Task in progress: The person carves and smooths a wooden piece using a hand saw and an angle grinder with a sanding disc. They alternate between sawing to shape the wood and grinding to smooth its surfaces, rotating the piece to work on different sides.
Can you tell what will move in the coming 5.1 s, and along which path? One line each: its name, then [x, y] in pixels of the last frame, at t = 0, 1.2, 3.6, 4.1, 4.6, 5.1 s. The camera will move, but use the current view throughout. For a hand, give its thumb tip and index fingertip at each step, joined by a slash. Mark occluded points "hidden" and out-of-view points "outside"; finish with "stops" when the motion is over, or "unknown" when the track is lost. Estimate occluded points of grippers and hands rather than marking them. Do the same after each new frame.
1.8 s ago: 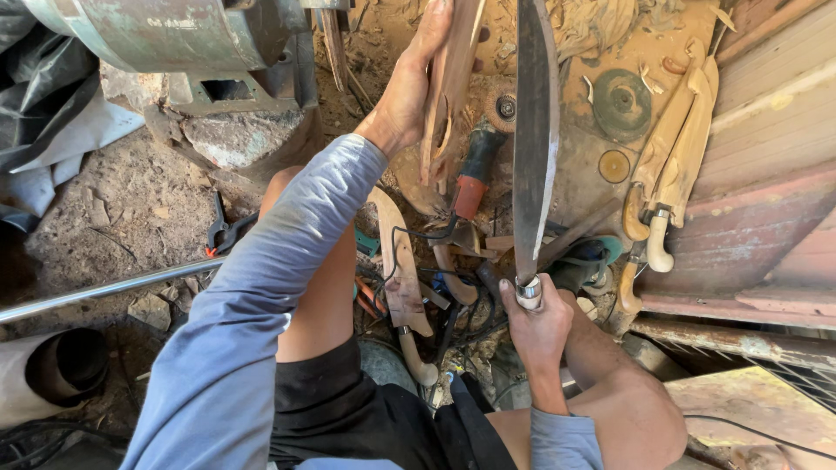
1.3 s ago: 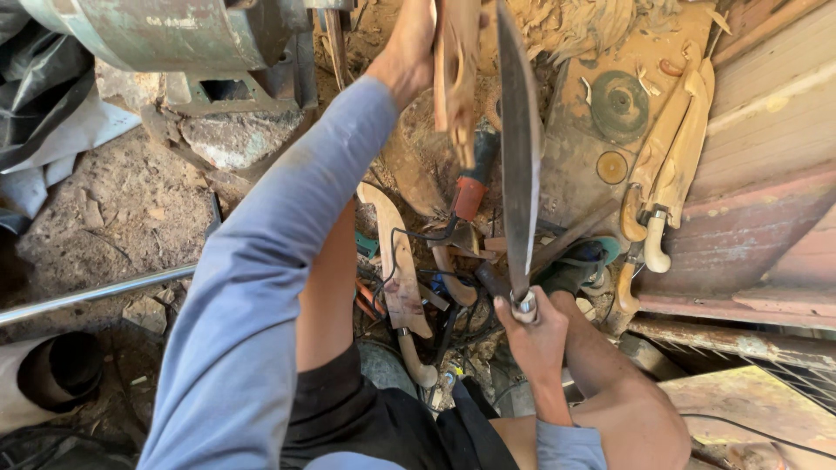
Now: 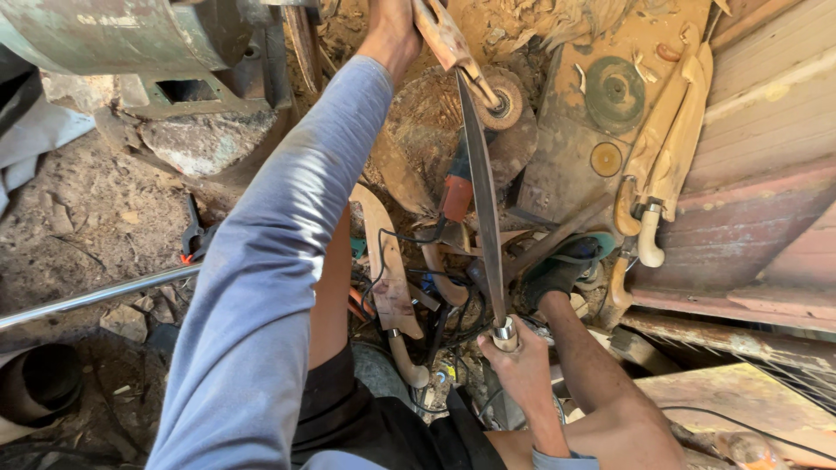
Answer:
machete with brown wooden handle: [489, 228] [328, 249] [467, 322] [465, 312] [483, 311] [541, 345]
knotty reddish wooden sheath: [447, 43] [422, 66] [432, 96] [447, 119] [461, 143] [477, 162]
left hand: outside outside/[440, 6] [416, 28]/[435, 49] unknown
right hand: [480, 337]/[495, 338] [438, 328]/[465, 310] [465, 444]/[484, 427] [467, 447]/[485, 423] [450, 359]/[472, 350] [456, 340]/[482, 321]

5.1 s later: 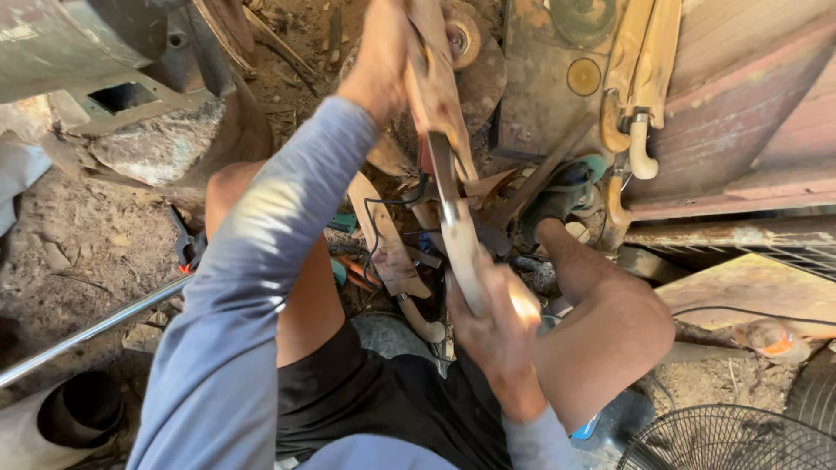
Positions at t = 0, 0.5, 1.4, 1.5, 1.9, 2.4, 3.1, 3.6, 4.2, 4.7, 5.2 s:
machete with brown wooden handle: [451, 209] [519, 181] [485, 230] [483, 216] stops
knotty reddish wooden sheath: [432, 76] [510, 94] [520, 129] [519, 116] stops
knife in curved wooden sheath: [385, 248] [385, 248] [385, 248] [385, 248] [373, 234] [372, 222] [498, 226] [531, 131] [544, 121] [536, 128] [536, 128]
machete with pale wooden handle: [640, 144] [640, 144] [640, 144] [640, 144] [640, 144] [640, 144] [640, 144] [640, 144] [640, 144] [656, 128] [487, 233]
pale wooden sheath: [656, 55] [656, 55] [656, 55] [656, 55] [656, 55] [656, 55] [656, 55] [656, 55] [656, 55] outside [445, 69]
left hand: outside/[442, 13] [498, 76]/[503, 62] [494, 170]/[489, 153] [463, 211]/[462, 205] [412, 260]/[373, 256] [410, 250]/[367, 242] [491, 276]/[471, 230] [538, 178]/[523, 134] [533, 180]/[523, 140] [514, 106]/[491, 87] outside
right hand: [451, 273]/[472, 247] [458, 243]/[485, 201] [626, 113]/[627, 112] [626, 111]/[626, 109] [585, 115]/[585, 113] [585, 115]/[585, 115] [705, 119]/[698, 121] [689, 154]/[688, 150] [631, 189]/[670, 163] [634, 154]/[638, 140] [451, 256]/[458, 244]

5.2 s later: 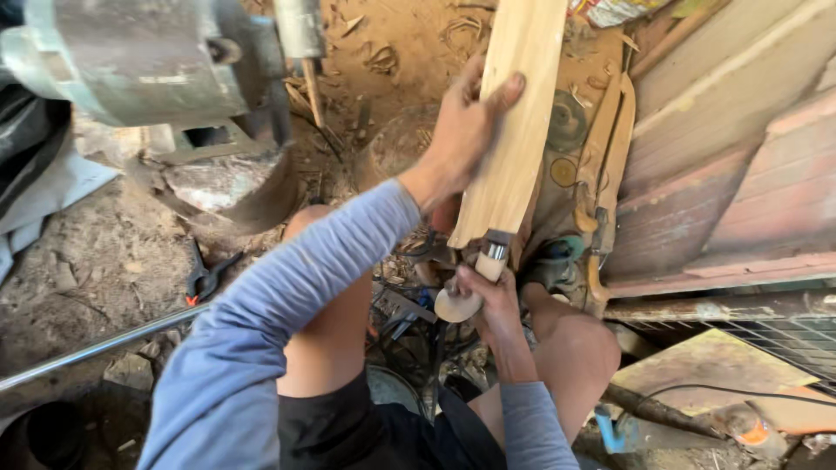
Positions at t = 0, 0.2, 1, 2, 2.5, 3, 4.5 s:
machete with pale wooden handle: [491, 258] [479, 271] [454, 261] [452, 249] [461, 308] [567, 246] [456, 260]
pale wooden sheath: [515, 117] [509, 127] [454, 138] [448, 154] [401, 121] [416, 124] [420, 129]
left hand: [516, 84]/[512, 67] [505, 122]/[499, 97] [428, 64]/[483, 78] [441, 76]/[457, 89] [368, 30]/[383, 44] [389, 34]/[402, 51] [405, 114]/[405, 117]
right hand: [463, 275]/[467, 267] [449, 284]/[457, 280] [444, 296]/[466, 271] [431, 282]/[460, 261] [485, 423]/[492, 403] [543, 379]/[551, 345] [426, 180]/[449, 177]

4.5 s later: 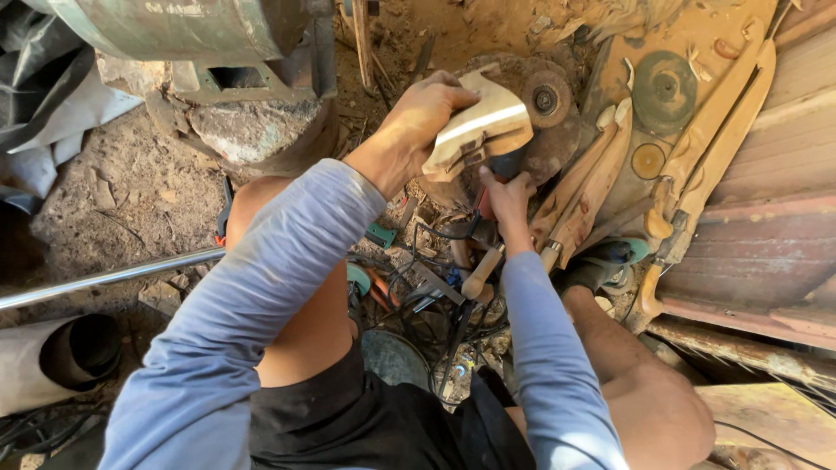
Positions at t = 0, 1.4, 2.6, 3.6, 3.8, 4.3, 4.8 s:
pale wooden sheath: [478, 124] [533, 101] [543, 253] [467, 140] [463, 139] [470, 142] [472, 141]
orange and black angle grinder: [509, 159] [692, 201] [670, 263] [597, 249] stops
left hand: [470, 92]/[470, 95] [477, 159]/[475, 119] [554, 311]/[565, 232] [477, 162]/[497, 123] [475, 161]/[498, 126] [478, 155]/[503, 129] [483, 156]/[507, 128]
right hand: [484, 167]/[512, 166] [698, 204]/[673, 187] [687, 232]/[651, 211] [535, 259]/[577, 216] [529, 259]/[571, 216] [540, 258]/[584, 218] [531, 262]/[576, 221]

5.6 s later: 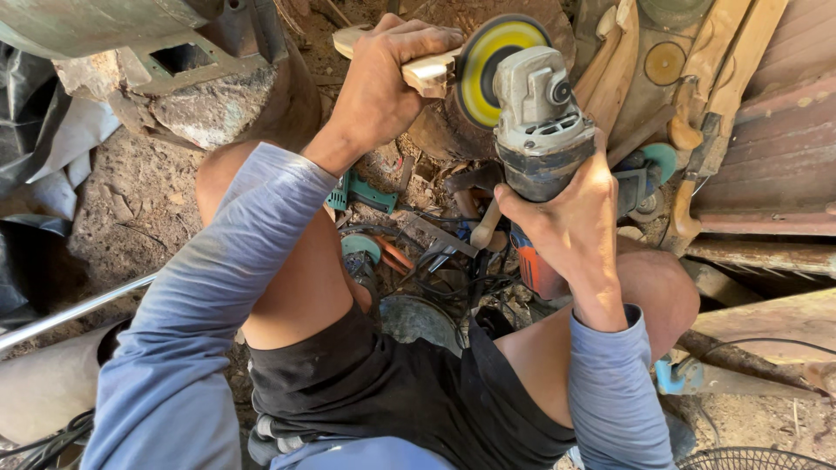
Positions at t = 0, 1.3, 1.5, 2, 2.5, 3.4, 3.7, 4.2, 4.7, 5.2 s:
pale wooden sheath: [425, 68] [399, 103] [401, 116] [412, 58] [418, 70] [432, 73] [422, 72] [412, 118] [392, 123] [385, 118]
orange and black angle grinder: [541, 154] [589, 148] [581, 145] [558, 152] [540, 156] [570, 153] [556, 154] [626, 123] [588, 140] [545, 145]
left hand: [448, 83]/[460, 41] [424, 68]/[421, 21] [422, 72]/[426, 34] [419, 84]/[399, 76] [432, 85]/[419, 67] [434, 101]/[427, 72] [442, 91]/[429, 55] [410, 18]/outside [452, 68]/[459, 93] [449, 54]/[456, 81]
right hand: [500, 188]/[550, 132] [542, 174]/[588, 122] [538, 171]/[576, 122] [516, 189]/[547, 133] [502, 191]/[542, 133] [524, 185]/[565, 130] [512, 189]/[558, 136] [567, 157]/[608, 113] [534, 176]/[571, 143] [505, 175]/[565, 139]

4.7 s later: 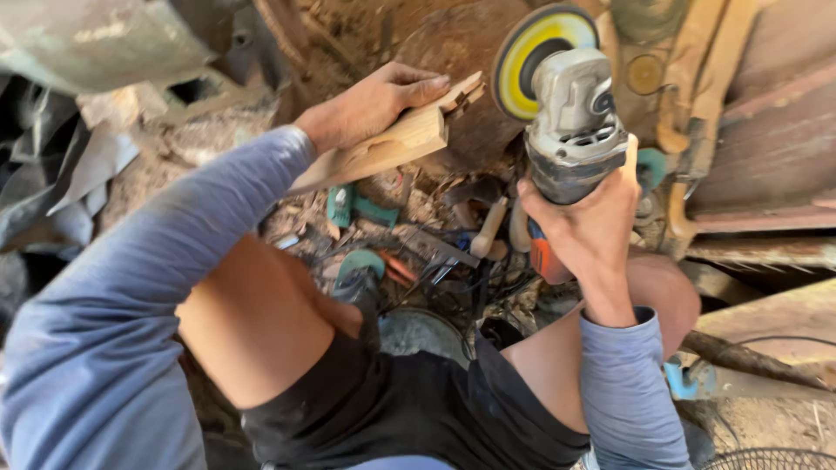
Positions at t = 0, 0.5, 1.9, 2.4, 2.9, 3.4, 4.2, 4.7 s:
pale wooden sheath: [385, 146] [378, 142] [386, 142] [386, 135] [390, 141] [390, 141] [392, 141] [379, 116]
orange and black angle grinder: [570, 151] [530, 159] [532, 155] [536, 151] [528, 157] [526, 155] [541, 153] [577, 142]
left hand: [438, 92]/[447, 115] [434, 80]/[444, 104] [446, 75]/[447, 106] [442, 70]/[452, 95] [449, 75]/[461, 93] [452, 76]/[463, 96] [454, 76]/[460, 106] [412, 25]/[429, 70]
right hand: [521, 188]/[554, 156] [494, 189]/[548, 152] [492, 185]/[547, 147] [498, 181]/[552, 145] [490, 186]/[543, 151] [488, 187]/[541, 152] [501, 183]/[556, 147] [529, 170]/[557, 140]

